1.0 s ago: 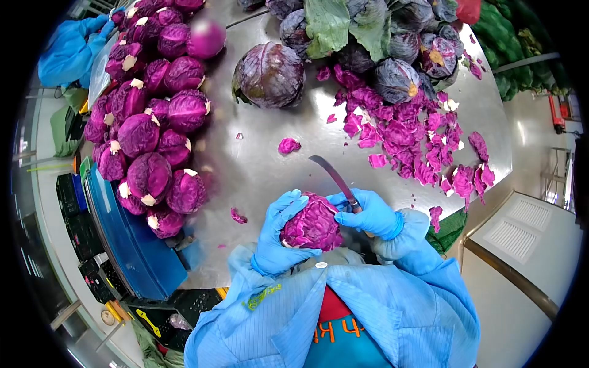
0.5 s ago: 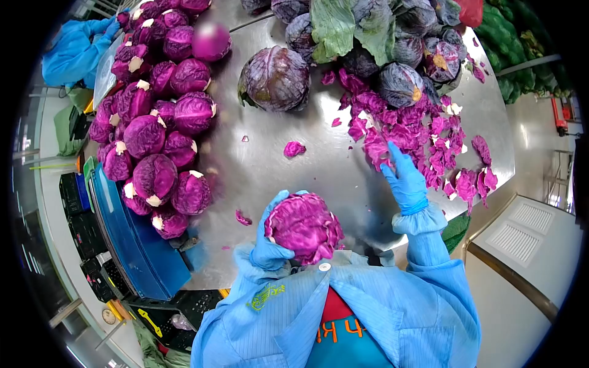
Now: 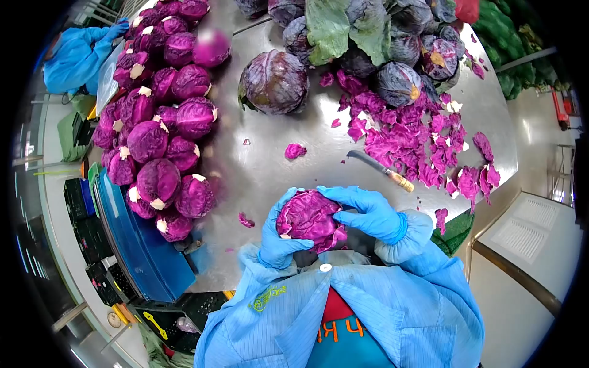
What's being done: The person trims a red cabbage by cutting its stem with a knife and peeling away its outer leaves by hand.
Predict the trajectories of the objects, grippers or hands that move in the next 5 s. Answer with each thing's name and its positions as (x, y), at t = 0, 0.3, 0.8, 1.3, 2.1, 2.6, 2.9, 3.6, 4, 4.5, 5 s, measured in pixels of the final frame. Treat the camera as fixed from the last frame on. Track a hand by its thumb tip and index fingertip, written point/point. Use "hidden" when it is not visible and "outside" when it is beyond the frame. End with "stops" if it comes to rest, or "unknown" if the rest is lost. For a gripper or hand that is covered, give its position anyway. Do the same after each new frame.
peeled red cabbage: (309, 220) (312, 221) (299, 198) (303, 196) (313, 212) (317, 204) (317, 206) (320, 211) (322, 214) (326, 212) (309, 207)
torn purple cabbage leaf: hidden hidden (332, 251) (370, 197) (389, 191) stops
narrow purple cabbage leaf strip: hidden hidden hidden hidden hidden hidden hidden (332, 196) (338, 181) (391, 54) (391, 54)
left hand: (314, 247)/(296, 192) (315, 245)/(296, 194) (306, 212)/(274, 181) (280, 196)/(296, 181) (306, 205)/(311, 194) (326, 227)/(311, 194) (323, 227)/(317, 192) (322, 231)/(323, 194) (323, 235)/(324, 197) (332, 245)/(309, 176) (310, 239)/(308, 191)
right hand: (335, 220)/(323, 192) (345, 219)/(343, 206) (349, 257)/(344, 247) (359, 210)/(350, 187) (335, 222)/(327, 207) (336, 204)/(333, 194) (337, 202)/(334, 193) (339, 201)/(335, 192) (351, 182)/(348, 172) (360, 200)/(329, 179) (327, 233)/(327, 178)

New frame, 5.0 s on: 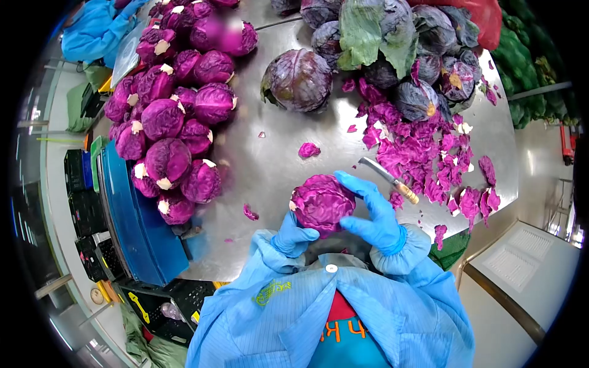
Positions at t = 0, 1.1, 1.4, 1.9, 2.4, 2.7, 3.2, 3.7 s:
left hand: (320, 236)/(321, 190) (308, 236)/(327, 188) (314, 240)/(322, 189) (305, 243)/(309, 180) (318, 244)/(322, 182) (316, 243)/(327, 192) (320, 238)/(324, 186) (329, 244)/(316, 182)
right hand: (337, 232)/(345, 178) (341, 214)/(339, 173) (340, 219)/(339, 183) (335, 223)/(326, 193) (346, 224)/(345, 198) (344, 220)/(346, 199) (349, 222)/(351, 200) (345, 230)/(340, 208)

